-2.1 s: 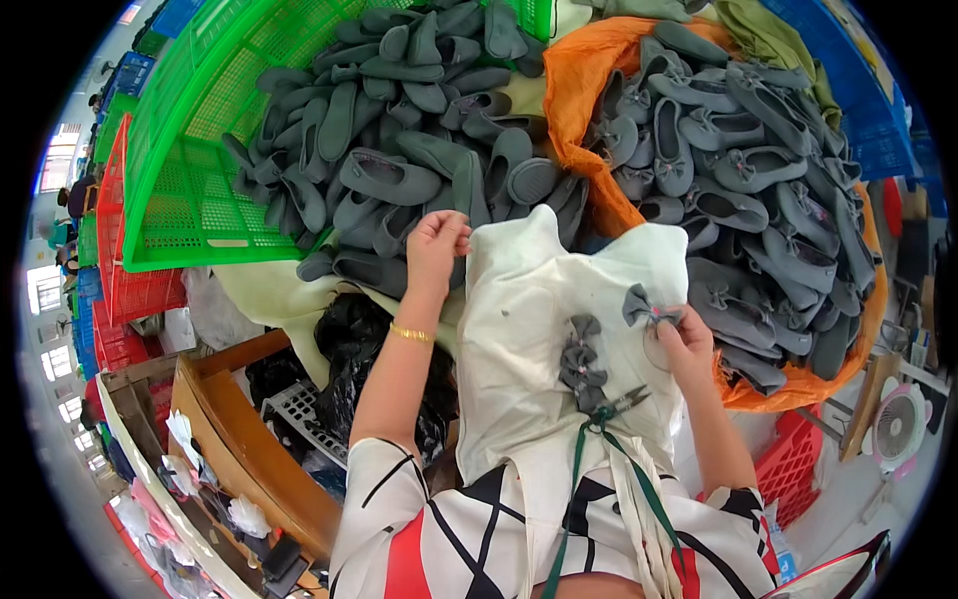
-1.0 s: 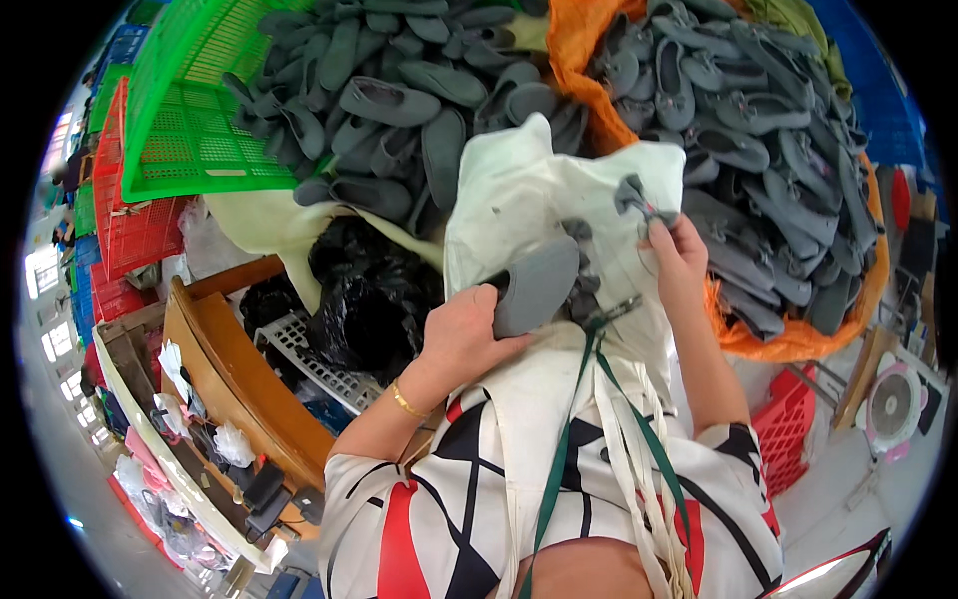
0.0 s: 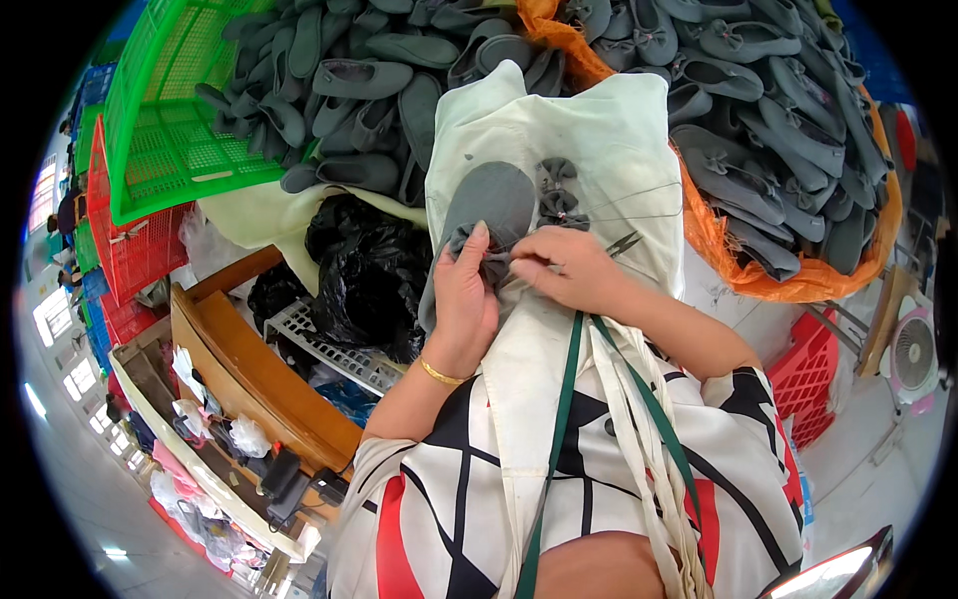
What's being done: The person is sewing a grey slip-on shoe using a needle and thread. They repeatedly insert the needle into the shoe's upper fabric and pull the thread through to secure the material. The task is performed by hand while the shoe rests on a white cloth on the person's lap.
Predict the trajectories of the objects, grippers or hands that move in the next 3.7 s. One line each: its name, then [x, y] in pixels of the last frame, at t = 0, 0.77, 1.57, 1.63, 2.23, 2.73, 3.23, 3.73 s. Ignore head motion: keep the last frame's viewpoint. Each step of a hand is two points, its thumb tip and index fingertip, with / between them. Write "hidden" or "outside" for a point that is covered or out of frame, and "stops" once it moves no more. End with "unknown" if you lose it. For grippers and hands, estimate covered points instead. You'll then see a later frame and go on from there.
grey slip-on shoe: [476, 228] [474, 226] [476, 228] [476, 227] [471, 235] [466, 239] [493, 184] [572, 204]
grey fabric bow: [485, 258] [489, 247] [495, 252] [496, 252] [495, 244] [502, 247] [521, 190] [564, 233]
sewing needle with thread: [512, 258] [510, 224] [514, 226] [514, 226] [518, 192] [502, 176] [901, 241] [623, 231]
left hand: [479, 225]/[480, 220] [483, 220]/[482, 220] [491, 222]/[490, 221] [490, 222]/[490, 221] [507, 230]/[512, 222] [501, 226]/[513, 224] [546, 193]/[526, 209] [567, 249]/[564, 226]
right hand: [522, 266]/[518, 254] [524, 230]/[520, 224] [525, 232]/[522, 228] [525, 232]/[521, 228] [525, 207]/[525, 197] [511, 175]/[517, 185] [905, 231]/[902, 232] [629, 248]/[633, 233]

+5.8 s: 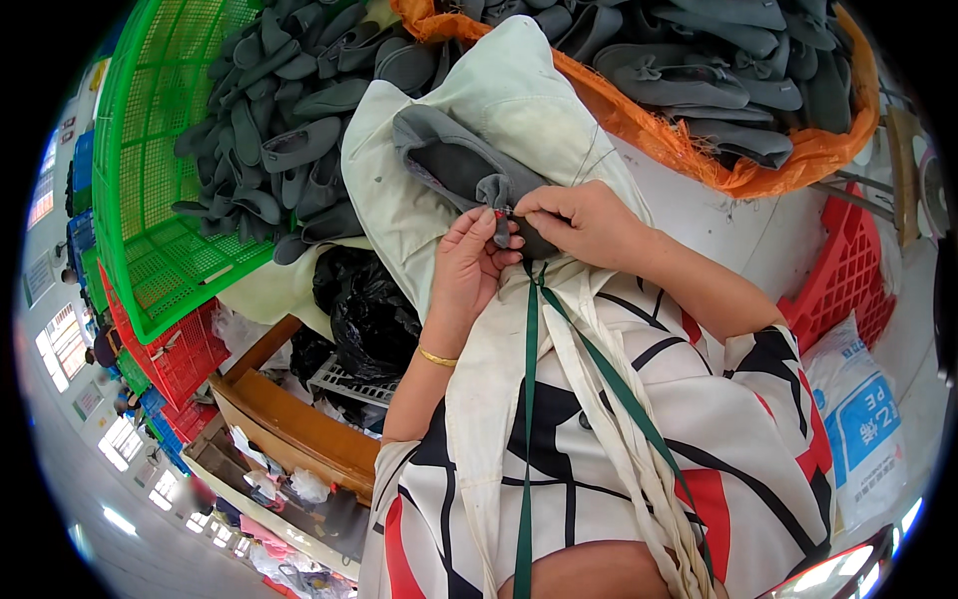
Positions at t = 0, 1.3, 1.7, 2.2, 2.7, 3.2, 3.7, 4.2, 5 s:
grey fabric bow: [497, 207] [498, 206] [507, 207] [516, 201] [515, 200] [520, 203] [515, 204] [469, 220] [488, 234]
sewing needle with thread: [515, 216] [511, 218] [516, 219] [523, 214] [523, 213] [518, 210] [507, 191] [482, 203] [443, 205]
left hand: [482, 215]/[495, 212] [481, 212]/[498, 214] [491, 219]/[499, 211] [508, 218]/[511, 211] [509, 218]/[511, 213] [516, 222]/[517, 216] [516, 224]/[518, 219] [467, 221]/[466, 215] [487, 239]/[482, 229]
right hand: [537, 219]/[526, 212] [530, 222]/[520, 221] [530, 221]/[523, 222] [527, 218]/[530, 223] [524, 218]/[529, 220] [522, 209]/[529, 191] [517, 190]/[508, 184] [491, 212]/[485, 206] [456, 191]/[456, 191]

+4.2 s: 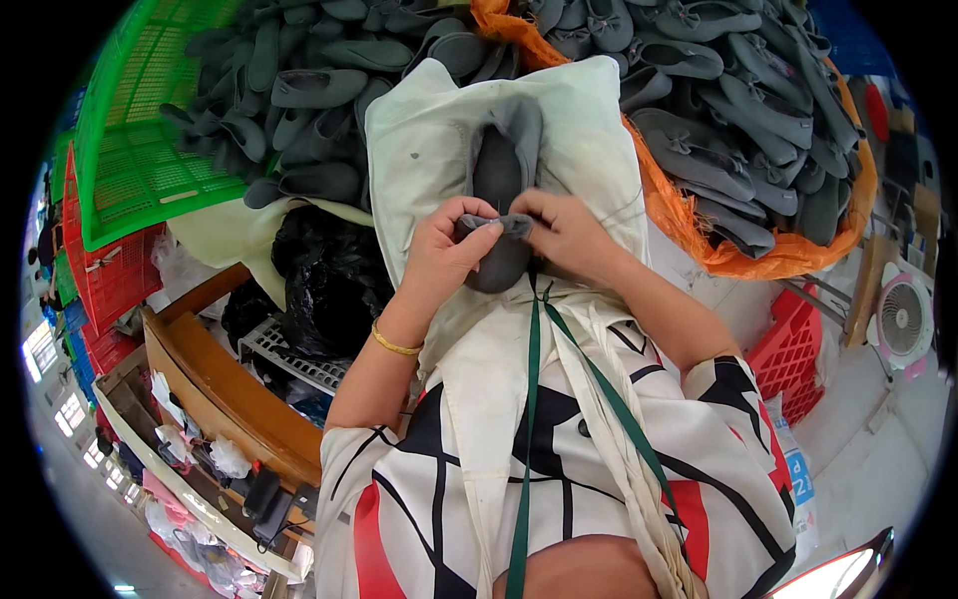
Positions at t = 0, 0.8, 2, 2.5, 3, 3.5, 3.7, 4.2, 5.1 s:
grey fabric bow: [495, 226] [507, 245] [514, 267] [515, 267] [509, 269] [514, 273] [512, 269] [512, 268] [501, 264]
sewing needle with thread: [512, 214] [505, 207] [643, 194] [515, 253] [506, 256] [485, 251] [479, 214] [813, 84] [511, 261]
left hand: [498, 227]/[495, 220] [505, 250]/[502, 238] [498, 277]/[500, 265] [500, 279]/[503, 266] [502, 281]/[510, 270] [494, 288]/[506, 270] [491, 285]/[501, 270] [500, 274]/[500, 258] [497, 271]/[489, 261]
right hand: [518, 225]/[514, 218] [523, 199]/[523, 199] [651, 159]/[639, 150] [533, 259]/[525, 253] [518, 253]/[520, 241] [494, 252]/[499, 246] [479, 217]/[484, 221] [848, 85]/[848, 90] [532, 269]/[526, 259]

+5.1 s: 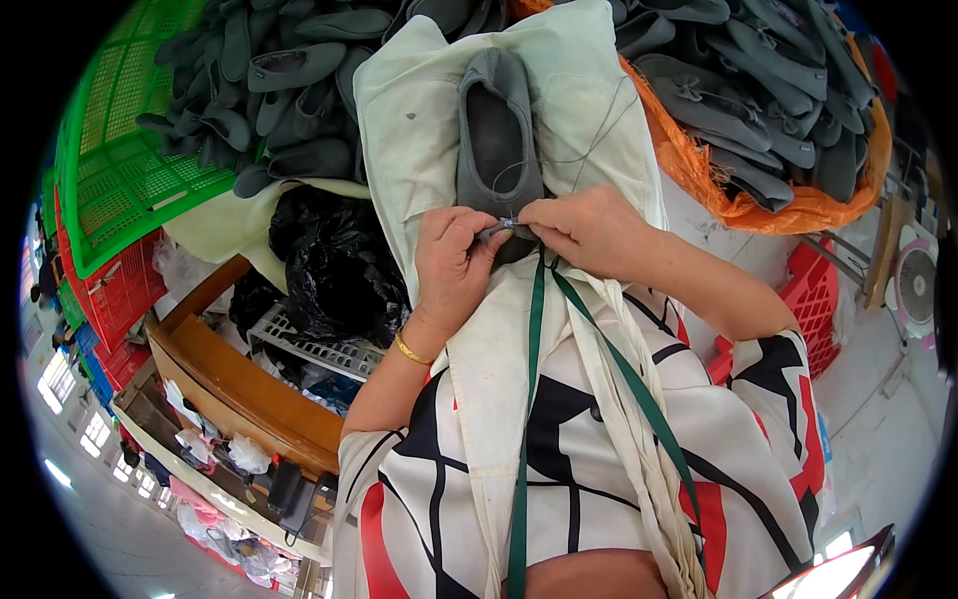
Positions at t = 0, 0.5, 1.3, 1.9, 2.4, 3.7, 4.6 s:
sewing needle with thread: [516, 223] [516, 223] [506, 220] [508, 217] [494, 210] hidden [493, 141]
right hand: [541, 230]/[533, 220] [541, 235]/[544, 228] [520, 228]/[530, 218] [519, 212]/[525, 211] [506, 212]/[517, 214] unknown

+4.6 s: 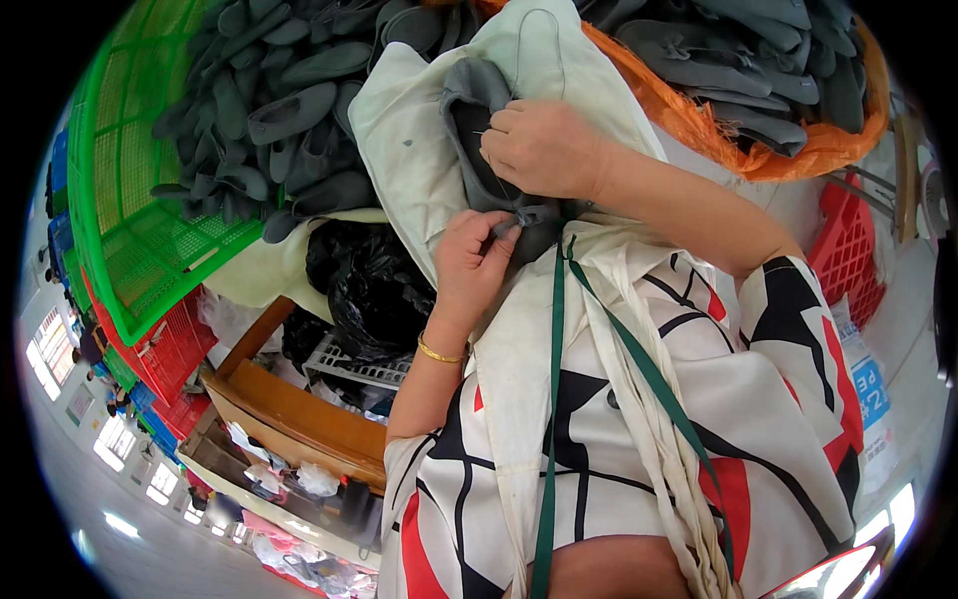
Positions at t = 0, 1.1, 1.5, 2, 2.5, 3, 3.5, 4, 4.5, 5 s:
grey slip-on shoe: [488, 162] [438, 200] [430, 200] [425, 197] [433, 203] [435, 202] [439, 204] [423, 194] [428, 183] [429, 181]
grey fabric bow: [522, 220] [390, 170] [394, 177] [410, 179] [421, 186] [422, 183] [424, 189] [409, 176] [421, 170] [430, 167]
sewing needle with thread: [484, 153] [626, 60] [394, 153] [410, 168] [417, 181] [420, 177] [424, 182] [460, 104] [458, 157] [491, 174]
left hand: [513, 233]/[505, 218] [359, 146]/[358, 133] [405, 190]/[381, 187] [413, 195]/[396, 184] [429, 205]/[429, 194] [426, 203]/[417, 194] [427, 205]/[428, 195] [402, 187]/[407, 187] [423, 193]/[390, 206] [427, 203]/[402, 191]
right hand: [494, 155]/[507, 150] [628, 62]/[628, 52] [414, 163]/[399, 140] [426, 177]/[404, 163] [436, 187]/[420, 174] [434, 185]/[422, 172] [435, 192]/[428, 172] [456, 114]/[470, 106] [477, 69]/[499, 100] [504, 95]/[525, 123]

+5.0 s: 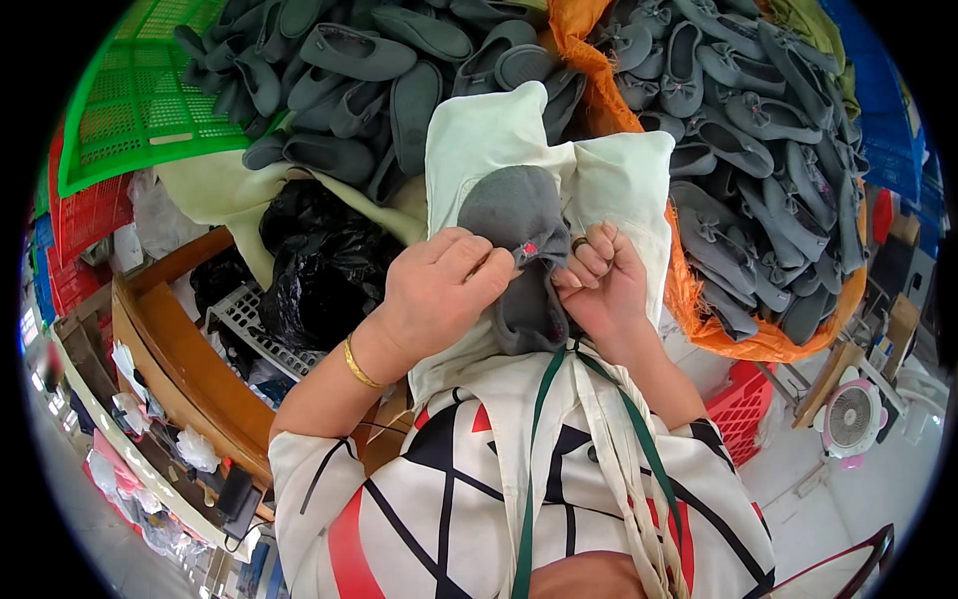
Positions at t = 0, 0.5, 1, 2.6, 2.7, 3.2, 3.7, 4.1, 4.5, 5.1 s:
grey fabric bow: [531, 250] [520, 246] [517, 230] [493, 222] [493, 223] [493, 222] [493, 222] [492, 221] [494, 210] [510, 218]
sewing needle with thread: [557, 276] [548, 270] [574, 263] [519, 234] [515, 232] [510, 223] [508, 221] [513, 219] [511, 204] [587, 180]
left hand: [501, 275]/[499, 258] [507, 257]/[491, 247] [492, 217]/[485, 209] [497, 214]/[488, 222] [495, 211]/[490, 219] [492, 208]/[491, 214] [489, 202]/[488, 213] [487, 200]/[490, 212] [496, 204]/[496, 209] [501, 212]/[503, 195]
right hand: [609, 221]/[613, 257] [599, 222]/[600, 261] [635, 240]/[619, 263] [538, 250]/[531, 238] [530, 246]/[528, 233] [529, 238]/[530, 230] [532, 236]/[528, 227] [528, 230]/[534, 223] [520, 210]/[527, 201] [598, 181]/[590, 187]

